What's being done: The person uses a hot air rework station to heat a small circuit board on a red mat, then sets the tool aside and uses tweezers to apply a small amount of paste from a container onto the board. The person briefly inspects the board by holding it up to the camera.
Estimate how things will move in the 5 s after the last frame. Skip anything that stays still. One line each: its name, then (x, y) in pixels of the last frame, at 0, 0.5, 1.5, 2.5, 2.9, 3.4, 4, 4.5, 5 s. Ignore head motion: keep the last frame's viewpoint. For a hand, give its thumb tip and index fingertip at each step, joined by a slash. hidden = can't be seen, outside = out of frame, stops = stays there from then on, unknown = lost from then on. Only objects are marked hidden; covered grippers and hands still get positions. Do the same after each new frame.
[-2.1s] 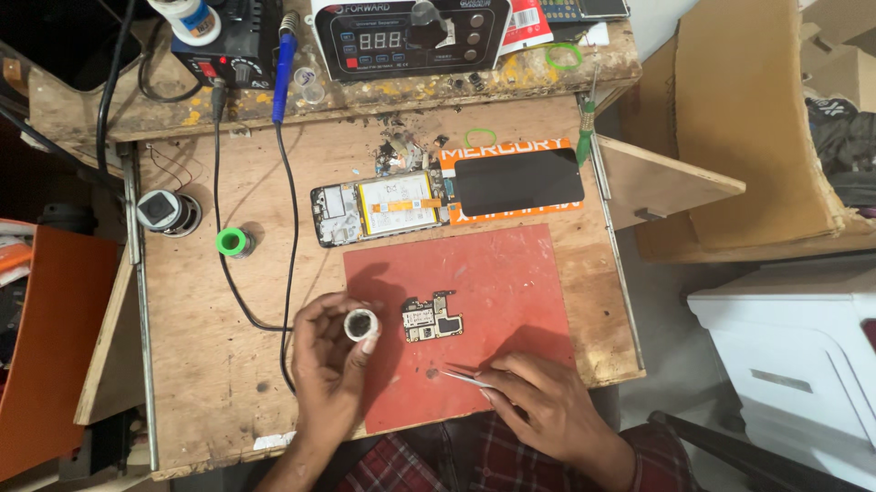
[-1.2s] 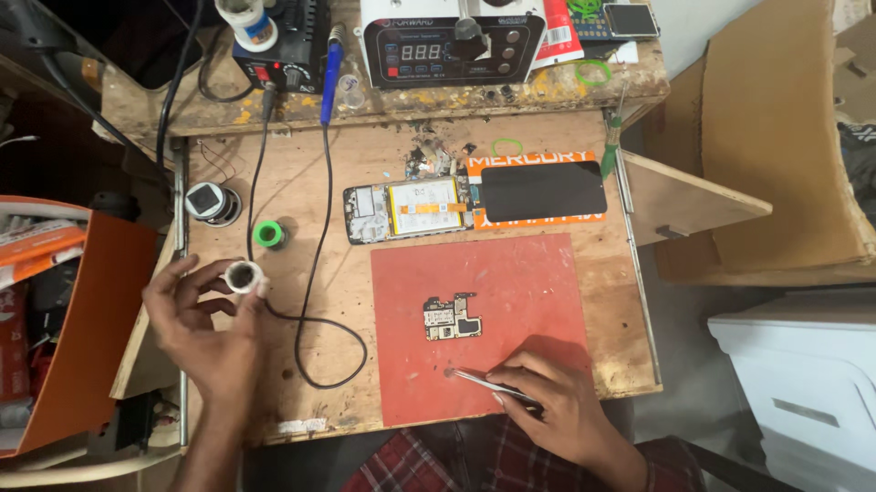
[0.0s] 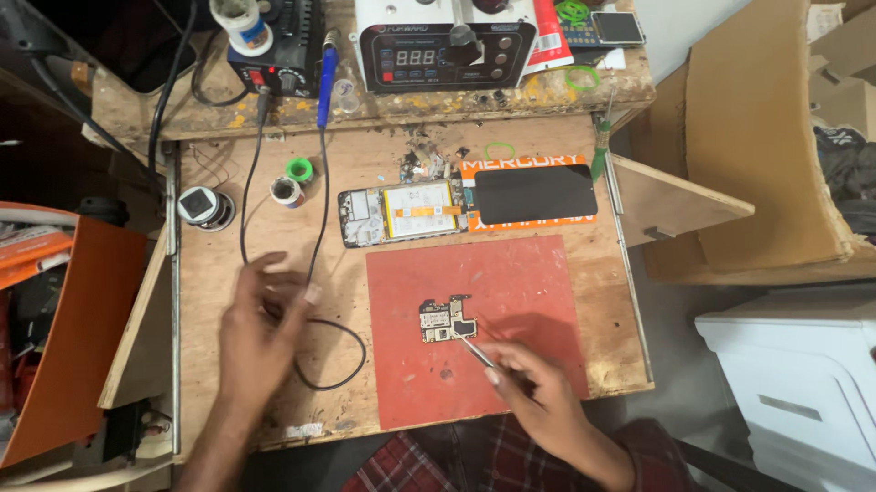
metal tweezers: (489, 364) (335, 337) (298, 371) stops
small phone circuit board: (446, 320) (446, 320) (452, 333) outside outside outside outside outside outside
black soldering iron cord: (307, 290) (217, 314) (268, 358) stops
left hand: (307, 294)/(281, 256) (218, 330)/(208, 302) (394, 356)/(392, 333) outside outside unknown
right hand: (490, 373)/(482, 349) (351, 396)/(329, 334) (468, 357)/(469, 307) outside outside unknown

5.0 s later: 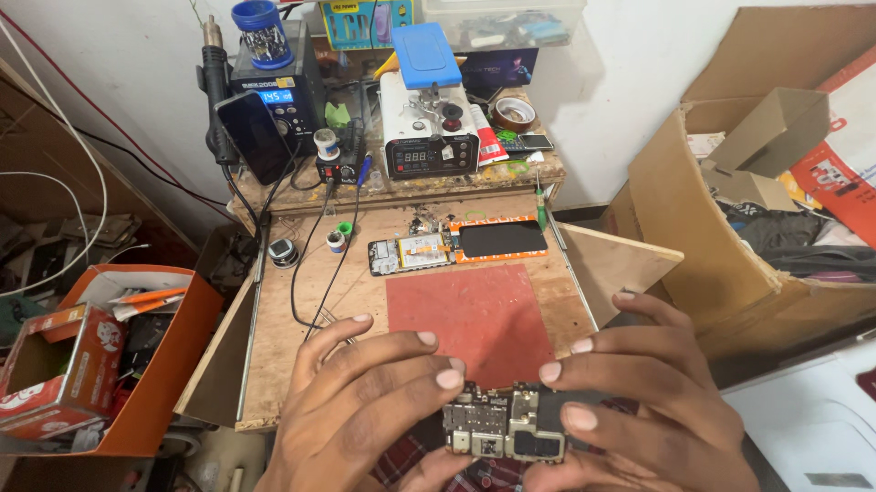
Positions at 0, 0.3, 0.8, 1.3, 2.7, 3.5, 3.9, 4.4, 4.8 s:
small phone circuit board: (502, 424) (508, 428) (501, 425) (475, 431) (460, 428) stops
left hand: (468, 451)/(442, 382) (472, 439)/(452, 371) (490, 442)/(462, 331) (463, 429)/(456, 318) (414, 484)/(509, 326) (405, 456)/(476, 371) (400, 457)/(477, 367) stops
right hand: (531, 490)/(578, 408) (528, 468)/(595, 408) (516, 476)/(539, 386) (467, 465)/(473, 376) (477, 460)/(482, 359) (483, 446)/(488, 368) (475, 450)/(485, 363) stops

